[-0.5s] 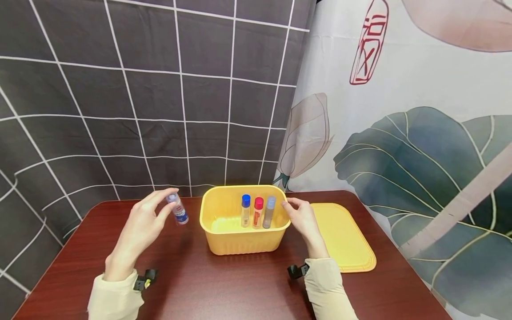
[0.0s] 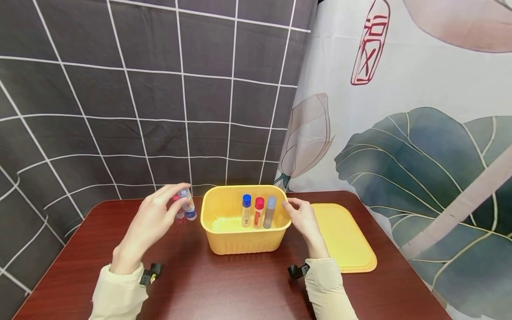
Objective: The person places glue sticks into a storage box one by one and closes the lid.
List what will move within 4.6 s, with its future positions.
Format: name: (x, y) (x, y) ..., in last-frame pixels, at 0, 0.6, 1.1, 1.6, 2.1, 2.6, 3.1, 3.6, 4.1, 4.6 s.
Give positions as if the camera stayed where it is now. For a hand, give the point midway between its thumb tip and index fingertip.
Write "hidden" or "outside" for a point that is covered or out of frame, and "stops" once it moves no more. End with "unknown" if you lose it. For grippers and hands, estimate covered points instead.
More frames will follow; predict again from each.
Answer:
clear-capped glue stick with blue label: (188, 204) (196, 198) (211, 193) (227, 200) (230, 207) (234, 210) stops
left hand: (189, 194) (204, 187) (218, 184) (233, 192) (236, 201) (240, 203) (242, 205) (244, 205) (242, 200) (223, 187)

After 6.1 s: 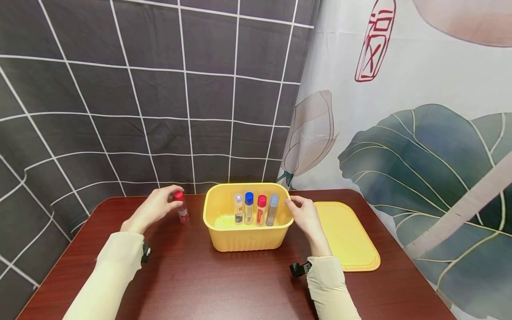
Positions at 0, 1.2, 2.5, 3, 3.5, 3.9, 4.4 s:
red-capped glue stick: (182, 207) (182, 195) (217, 185) (224, 197) (228, 208) stops
left hand: (184, 199) (183, 186) (221, 177) (229, 189) (234, 200) stops

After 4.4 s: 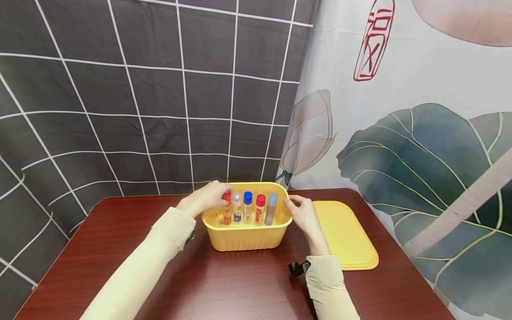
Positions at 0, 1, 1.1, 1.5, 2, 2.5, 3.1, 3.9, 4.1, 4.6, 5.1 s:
left hand: (232, 203) (234, 196) (231, 195) (222, 193) (212, 195) (210, 198) stops
right hand: (288, 198) (288, 198) (288, 198) (288, 198) (288, 198) (288, 198) (289, 198) (288, 198) (293, 196) (323, 208) (348, 228)

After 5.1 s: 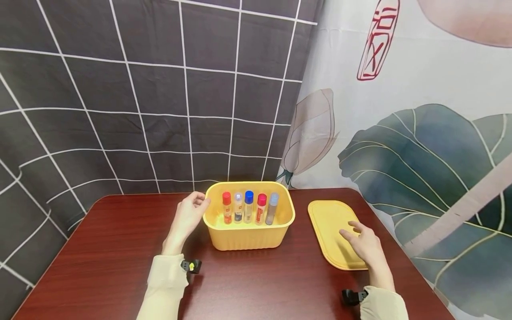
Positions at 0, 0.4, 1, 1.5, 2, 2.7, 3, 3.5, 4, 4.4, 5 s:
yellow storage box lid: (342, 234) (342, 234) (342, 234) (340, 235) (339, 236) (345, 227) (348, 217) (334, 196) (315, 181) (292, 176) (271, 178)
right hand: (349, 228) (362, 238) (365, 247) (364, 255) (366, 253) (370, 235) (372, 223) (357, 207) (341, 201) (320, 195) (301, 197)

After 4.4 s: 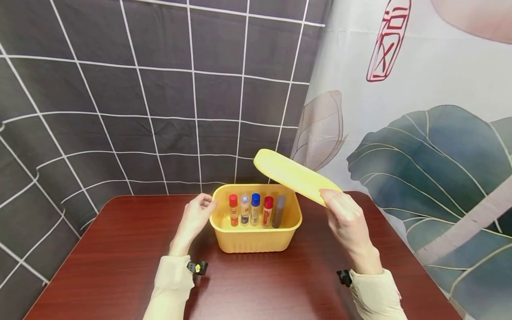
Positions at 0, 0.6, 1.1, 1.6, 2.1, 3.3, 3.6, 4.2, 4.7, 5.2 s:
yellow storage box lid: (298, 179) (277, 180) (268, 183) (262, 189) (261, 191) (258, 190) (257, 190) (256, 196) (255, 200) (255, 205)
left hand: (218, 202) (218, 201) (209, 187) (221, 183) (227, 183) (224, 181) (223, 181) (218, 183) (218, 191) (217, 195)
right hand: (327, 198) (308, 200) (297, 200) (291, 204) (290, 208) (310, 180) (303, 188) (299, 189) (298, 195) (298, 198)

